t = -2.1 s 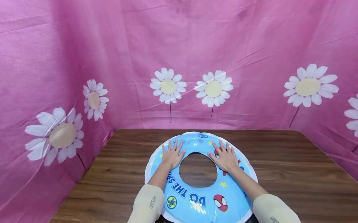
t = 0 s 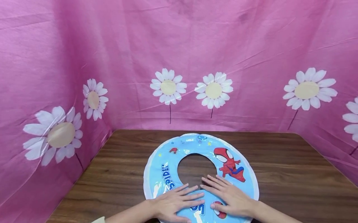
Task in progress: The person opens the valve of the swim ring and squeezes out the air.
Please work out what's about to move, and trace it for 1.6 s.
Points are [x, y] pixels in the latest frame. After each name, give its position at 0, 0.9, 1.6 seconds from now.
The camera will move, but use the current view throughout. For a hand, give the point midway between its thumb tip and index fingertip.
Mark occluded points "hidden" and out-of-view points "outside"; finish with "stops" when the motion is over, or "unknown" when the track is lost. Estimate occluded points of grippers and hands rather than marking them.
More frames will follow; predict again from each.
left hand: [202, 215] [203, 190] [186, 148]
right hand: [210, 199] [219, 165] [213, 148]

